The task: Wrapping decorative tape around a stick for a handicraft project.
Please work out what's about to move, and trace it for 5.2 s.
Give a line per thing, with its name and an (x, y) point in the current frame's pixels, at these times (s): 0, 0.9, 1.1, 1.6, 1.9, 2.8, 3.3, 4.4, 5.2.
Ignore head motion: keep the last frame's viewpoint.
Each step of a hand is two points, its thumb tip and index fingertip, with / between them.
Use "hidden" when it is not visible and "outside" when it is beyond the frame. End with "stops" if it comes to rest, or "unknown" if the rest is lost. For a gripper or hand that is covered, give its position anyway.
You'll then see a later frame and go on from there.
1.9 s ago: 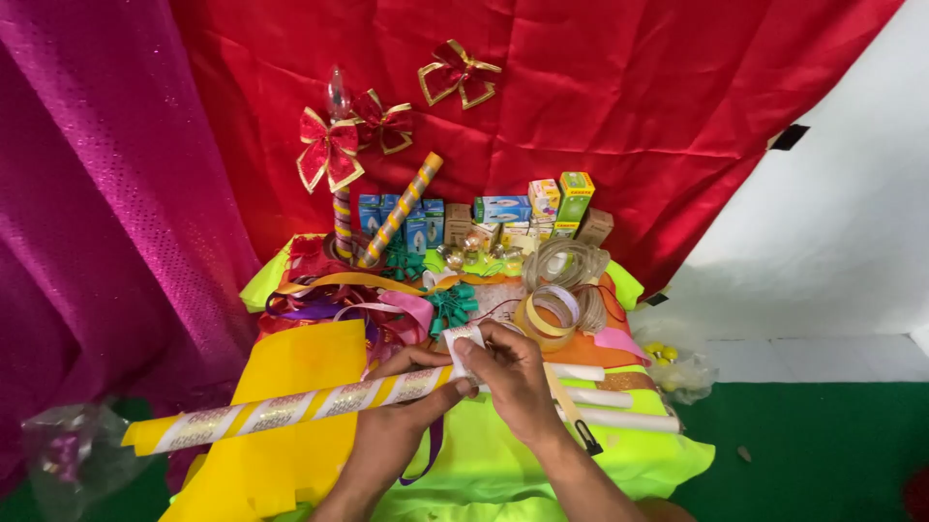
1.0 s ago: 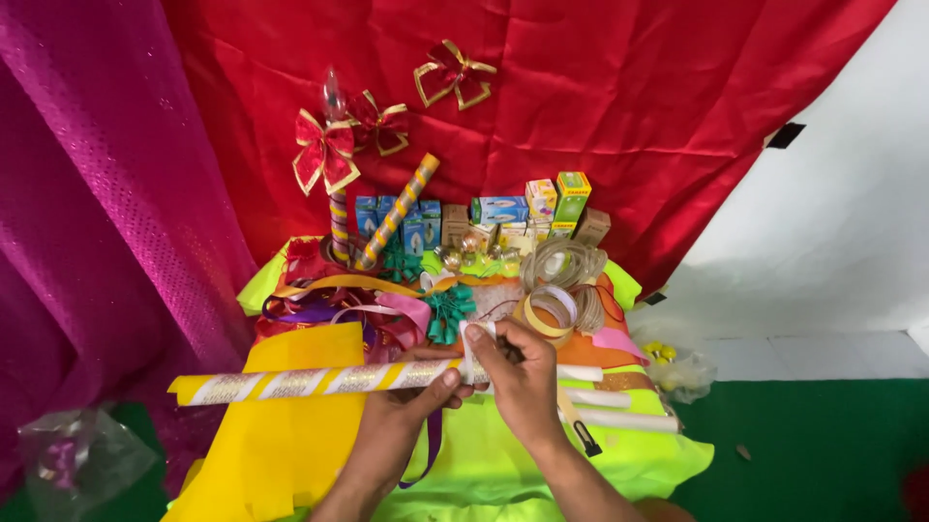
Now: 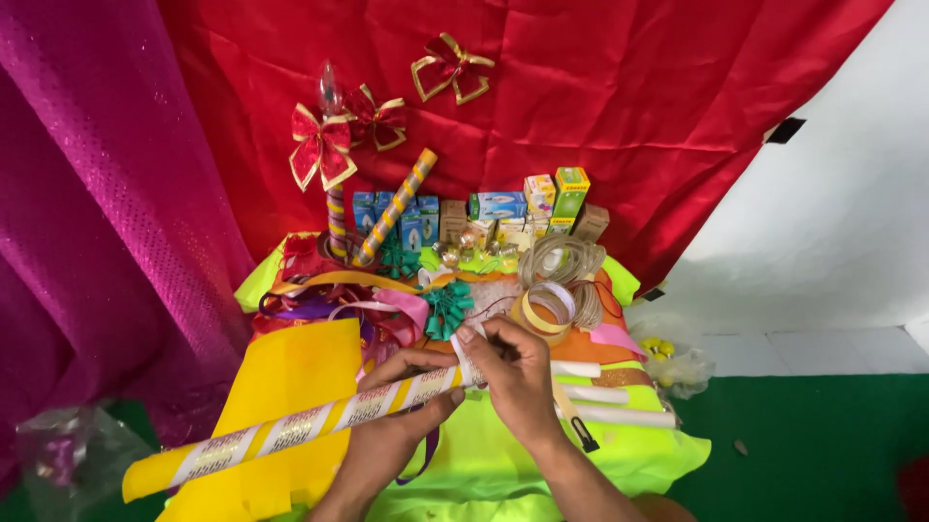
yellow stick wrapped in white glitter ribbon: (308, 425) (320, 400) (315, 405) (307, 424) (319, 418) (308, 434) (317, 416) (303, 437) (304, 436)

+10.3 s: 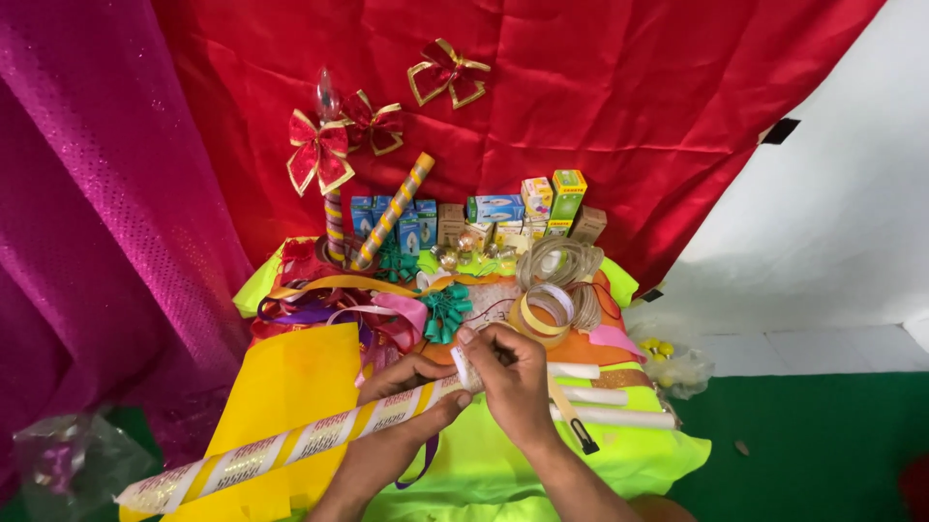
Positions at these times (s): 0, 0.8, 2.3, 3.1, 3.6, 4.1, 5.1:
yellow stick wrapped in white glitter ribbon: (302, 442) (307, 444) (303, 449) (301, 449) (310, 427) (310, 409) (298, 437)

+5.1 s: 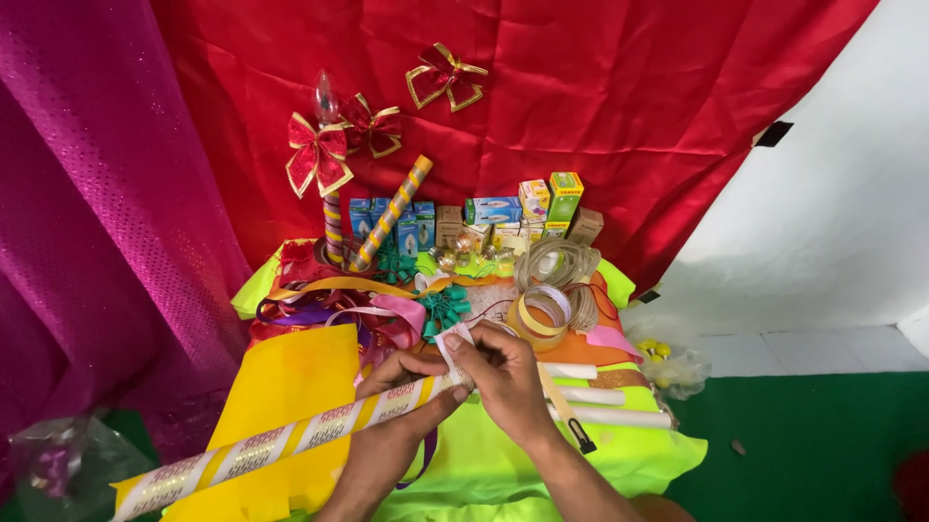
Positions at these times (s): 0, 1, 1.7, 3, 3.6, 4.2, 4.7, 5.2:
yellow stick wrapped in white glitter ribbon: (296, 438) (315, 419) (303, 418) (306, 405) (312, 422) (296, 421) (290, 437) (287, 449)
left hand: (462, 390)/(441, 381) (457, 376)/(456, 367) (466, 392)/(457, 374) (454, 382)/(442, 368) (460, 389)/(447, 358) (460, 391)/(446, 377) (461, 394)/(457, 379) (467, 402)/(456, 385)
right hand: (449, 342)/(461, 372) (461, 332)/(471, 363) (457, 337)/(472, 370) (462, 334)/(465, 360) (466, 332)/(473, 358) (460, 338)/(472, 368) (456, 340)/(477, 372) (453, 344)/(468, 375)

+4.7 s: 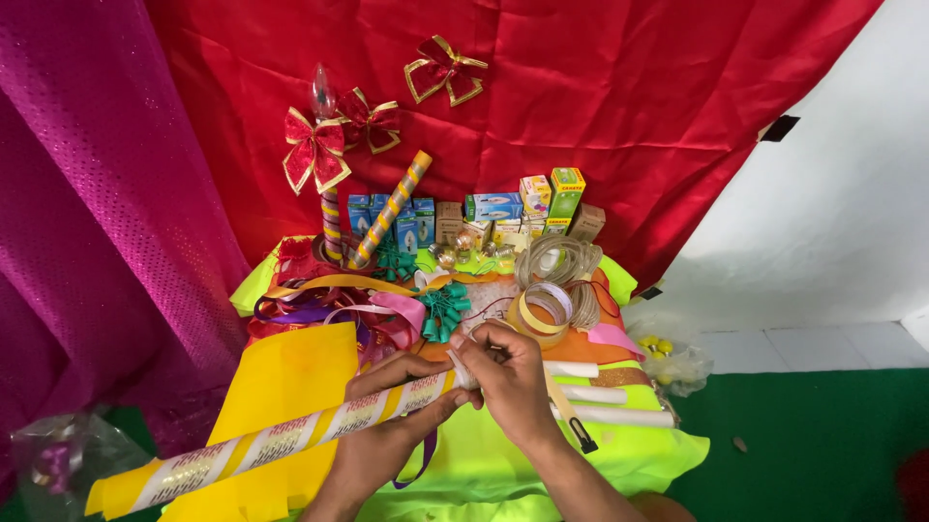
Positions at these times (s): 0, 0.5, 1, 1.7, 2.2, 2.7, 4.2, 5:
yellow stick wrapped in white glitter ribbon: (287, 438) (284, 450) (297, 416) (286, 407) (265, 409) (256, 412) (300, 273) (320, 257)
left hand: (460, 394)/(457, 379) (466, 402)/(456, 385) (463, 390)/(452, 366) (459, 388)/(450, 359) (454, 388)/(428, 369) (444, 387)/(418, 371) (442, 375)/(435, 353) (439, 371)/(437, 348)
right hand: (455, 339)/(477, 371) (453, 343)/(468, 374) (459, 338)/(470, 366) (463, 335)/(471, 365) (454, 341)/(449, 353) (441, 362)/(449, 372) (443, 354)/(448, 359) (443, 352)/(446, 360)

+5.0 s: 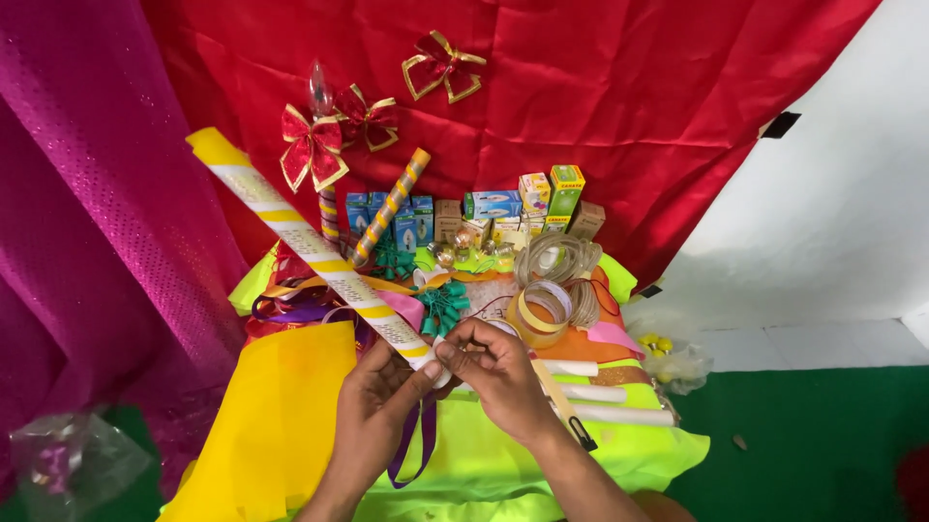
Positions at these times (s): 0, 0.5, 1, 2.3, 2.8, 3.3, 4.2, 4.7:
yellow stick wrapped in white glitter ribbon: (318, 255) (310, 260) (305, 264) (289, 268) (278, 273) (293, 309) (266, 306) (271, 311)
yellowish roll of adhesive tape: (495, 339) (495, 339) (495, 339) (495, 339) (495, 339) (490, 341) (484, 344) (481, 303)
left hand: (438, 369)/(435, 346) (443, 373)/(440, 346) (443, 373)/(440, 351) (441, 370)/(430, 352) (431, 374)/(422, 341) (438, 370)/(426, 338) (407, 355)/(401, 350) (404, 352)/(409, 349)
right hand: (441, 350)/(445, 358) (448, 344)/(446, 357) (445, 342)/(445, 358) (441, 364)/(444, 350) (438, 365)/(442, 358) (444, 346)/(453, 348) (465, 385)/(476, 361) (473, 340)/(481, 329)

